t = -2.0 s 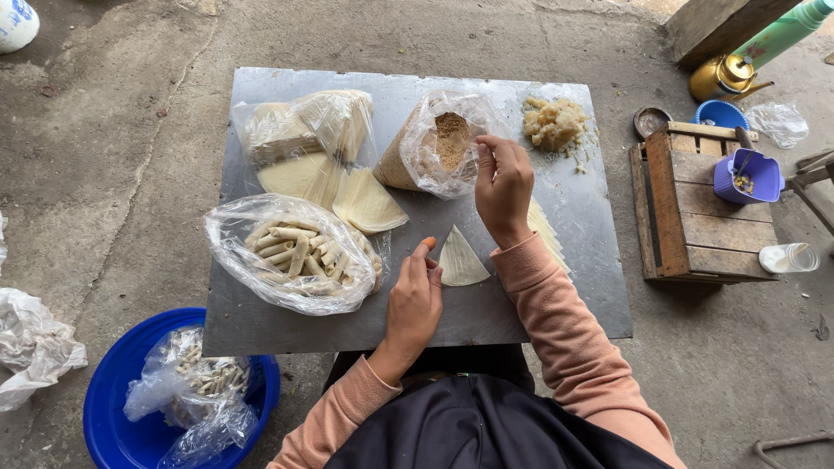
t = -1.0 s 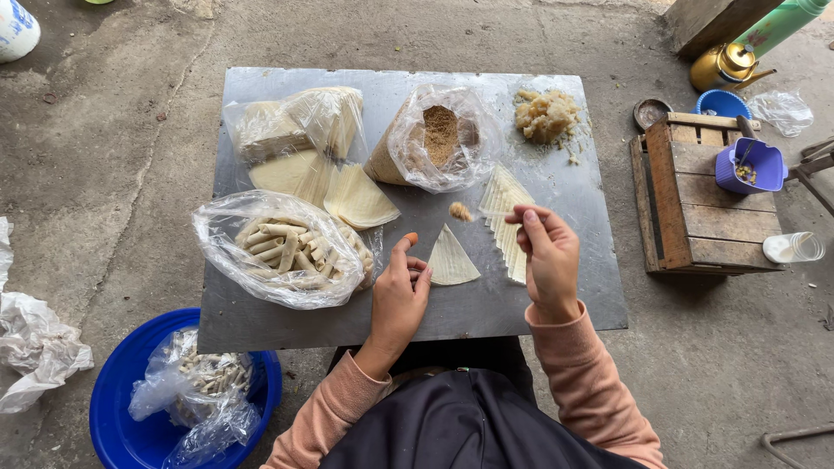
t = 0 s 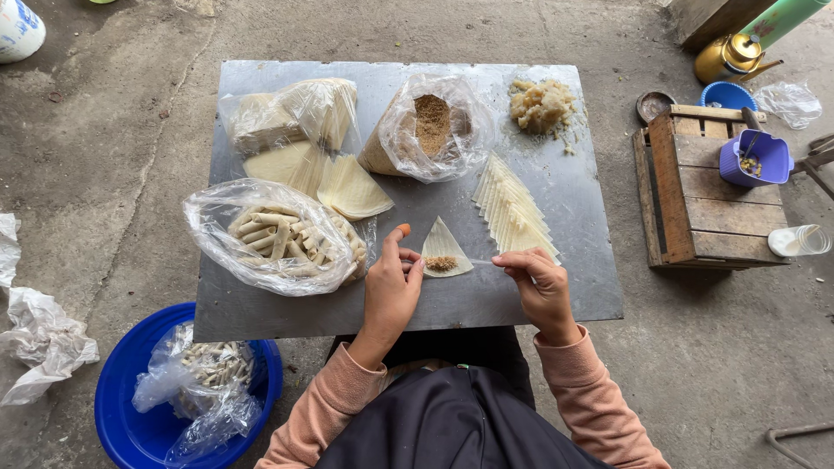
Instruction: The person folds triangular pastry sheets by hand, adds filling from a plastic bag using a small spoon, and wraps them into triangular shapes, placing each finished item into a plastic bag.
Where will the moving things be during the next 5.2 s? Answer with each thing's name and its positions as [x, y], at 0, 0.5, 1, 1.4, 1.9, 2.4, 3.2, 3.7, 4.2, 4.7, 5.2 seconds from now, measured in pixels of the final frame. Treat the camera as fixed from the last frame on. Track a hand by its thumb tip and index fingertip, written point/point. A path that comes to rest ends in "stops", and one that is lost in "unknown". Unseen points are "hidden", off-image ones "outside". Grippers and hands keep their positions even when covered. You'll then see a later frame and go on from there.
small clear plastic spoon: [473, 262] [487, 176] hidden hidden hidden hidden hidden hidden hidden hidden hidden
triangular pastry sheet: [443, 253] [443, 253] [440, 253] [440, 252] [436, 245] stops
left hand: [420, 261]/[405, 228] [417, 256]/[407, 229] [429, 265]/[414, 228] [430, 264]/[415, 226] [430, 261]/[416, 226] [426, 271]/[434, 246] [429, 259]/[433, 237] [428, 246]/[420, 213] [429, 256]/[432, 222] [430, 244]/[419, 216] [430, 246]/[430, 223]
right hand: [506, 266]/[498, 260] [526, 183]/[520, 174] [466, 226]/[471, 211] [463, 270]/[468, 265] [444, 268]/[440, 259] [439, 272]/[434, 261] [444, 265]/[438, 253] [435, 247]/[445, 240] [446, 256]/[445, 250] [436, 247]/[448, 243] [442, 251]/[444, 244]

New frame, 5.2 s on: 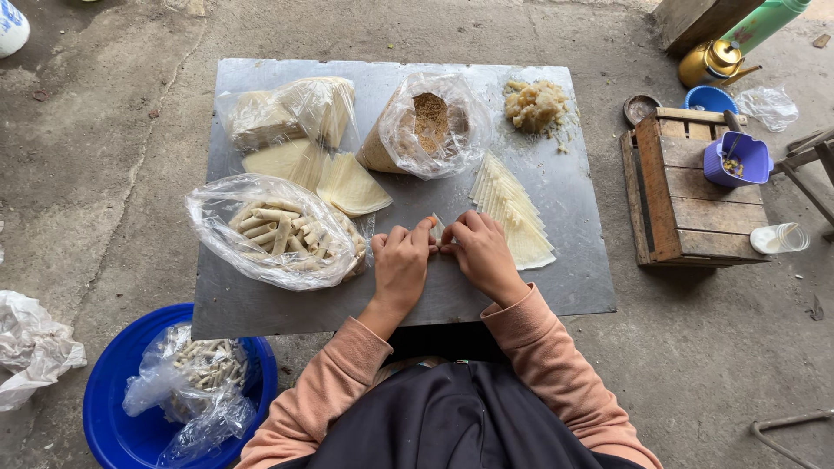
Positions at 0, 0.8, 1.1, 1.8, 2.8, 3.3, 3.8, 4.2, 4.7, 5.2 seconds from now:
triangular pastry sheet: [437, 237] [434, 227] [432, 222] [439, 209] [349, 228] [295, 240] stops
triangular pastry sheet: hidden hidden hidden hidden [520, 332] [540, 319] [533, 287] [468, 243] [465, 242] [462, 258]
left hand: [434, 242]/[434, 220] [432, 230]/[428, 217] [432, 227]/[431, 209] [429, 208]/[422, 185] [311, 234]/[260, 210] [515, 331]/[519, 265] [523, 292]/[529, 256] [477, 263]/[469, 223] [460, 255]/[466, 227] [457, 262]/[421, 213]
right hand: [446, 248]/[447, 240] [442, 229]/[446, 223] [443, 224]/[444, 218] [454, 189]/[454, 185] [650, 376]/[670, 378] outside/[798, 333] outside/[784, 300] [504, 258]/[526, 223] [467, 261]/[478, 240] [481, 245]/[468, 242]

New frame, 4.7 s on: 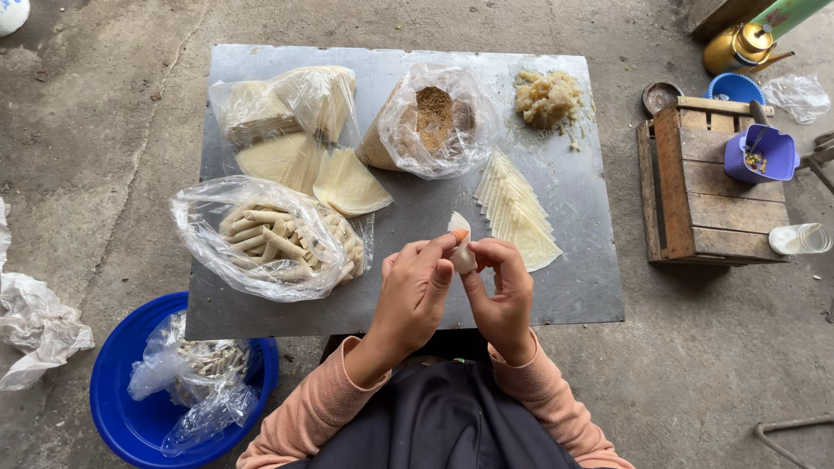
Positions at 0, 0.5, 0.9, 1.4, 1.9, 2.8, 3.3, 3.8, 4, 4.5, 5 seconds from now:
small clear plastic spoon: hidden hidden hidden hidden [443, 138] [448, 125] [483, 144] [466, 234] [460, 238] [476, 239] [464, 121]
triangular pastry sheet: [461, 246] [459, 261] [449, 258] [441, 237] stops
left hand: [453, 265]/[462, 233] [452, 267]/[415, 214] [430, 248]/[418, 220] [425, 246]/[415, 219] [431, 248]/[413, 217] stops
right hand: [463, 267]/[474, 245] [478, 248]/[465, 244] [452, 265]/[451, 242] [452, 239]/[462, 218] [438, 145]/[445, 124] [464, 114]/[455, 112] [540, 150]/[522, 144] [503, 231]/[490, 227] [497, 236]/[485, 233] [515, 237]/[503, 234] [491, 138]/[488, 118]

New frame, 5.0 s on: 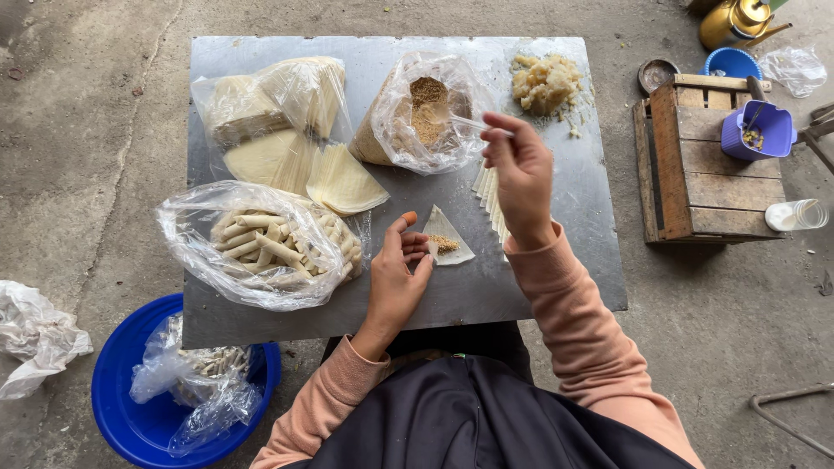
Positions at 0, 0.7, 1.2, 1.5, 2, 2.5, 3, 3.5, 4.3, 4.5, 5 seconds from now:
triangular pastry sheet: [444, 241] [442, 243] [438, 239] [435, 238] [436, 230] [434, 233] [432, 228] [433, 225] [436, 231] [439, 230] [432, 222]
left hand: [430, 254]/[411, 216] [434, 245]/[425, 218] [434, 248]/[427, 217] [422, 261]/[430, 226] [428, 252]/[432, 224] [429, 245]/[431, 215] [427, 240]/[424, 208] [427, 245]/[438, 220] [426, 245]/[436, 219] [430, 236]/[439, 216] [428, 229]/[425, 203]
right hand: [490, 138]/[487, 118] [466, 260]/[470, 251] [451, 250]/[448, 241] [454, 258]/[433, 241] [442, 253]/[437, 244] [438, 248]/[438, 243] [437, 242]/[445, 231] [443, 251]/[441, 244] [444, 251]/[445, 241] [446, 241]/[444, 238] [439, 231]/[443, 225]

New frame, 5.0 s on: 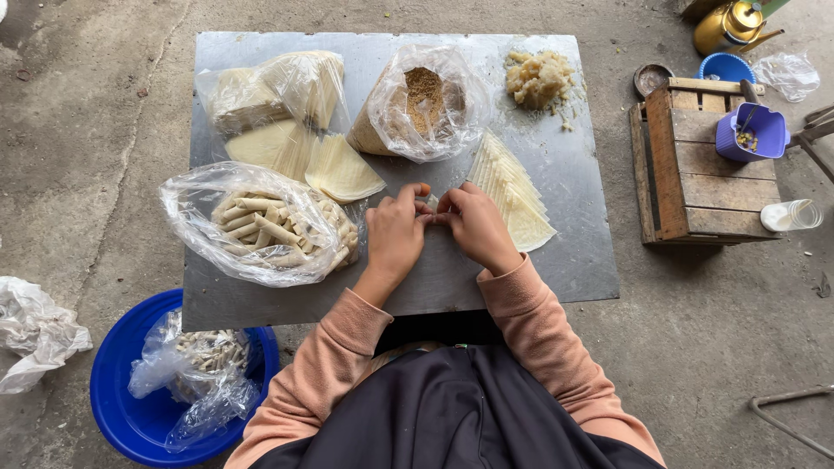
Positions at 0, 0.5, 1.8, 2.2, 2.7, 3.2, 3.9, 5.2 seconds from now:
triangular pastry sheet: [431, 208] [432, 203] [436, 193] [444, 185] hidden hidden hidden hidden
triangular pastry sheet: hidden hidden hidden [524, 224] [524, 224] [524, 224] [526, 230] [446, 235]
left hand: [427, 215]/[425, 189] [431, 210]/[421, 188] [420, 199]/[419, 169] [444, 188]/[441, 161] [284, 203]/[264, 166] [265, 202]/[247, 165] [299, 305]/[240, 259] [438, 210]/[427, 181]
right hand: [439, 217]/[443, 211] [442, 208]/[446, 204] [449, 167]/[461, 162] [506, 230]/[508, 218] [392, 256]/[413, 205] [377, 300]/[383, 252] [524, 256]/[535, 236] [437, 232]/[441, 224]

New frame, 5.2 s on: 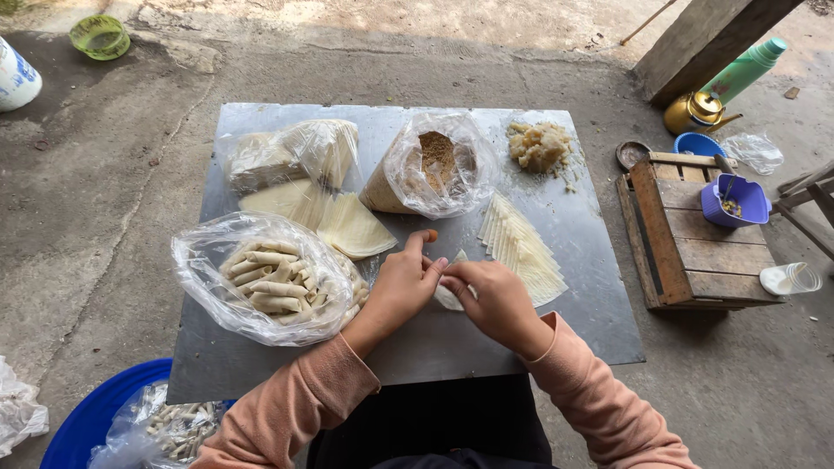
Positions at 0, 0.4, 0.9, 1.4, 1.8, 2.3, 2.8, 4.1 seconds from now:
small clear plastic spoon: hidden hidden hidden [426, 168] [428, 145] [439, 147] [453, 154] [498, 195]
left hand: [442, 260]/[431, 234] [441, 284]/[427, 233] [438, 274]/[432, 235] [446, 280]/[433, 238] [445, 282]/[433, 236] stops
right hand: [444, 282]/[447, 274] [458, 193]/[448, 175] [438, 181]/[441, 161] [432, 177]/[430, 164] [436, 146]/[438, 140] [447, 145]/[446, 139] [480, 144]/[474, 141] [554, 197]/[544, 191]

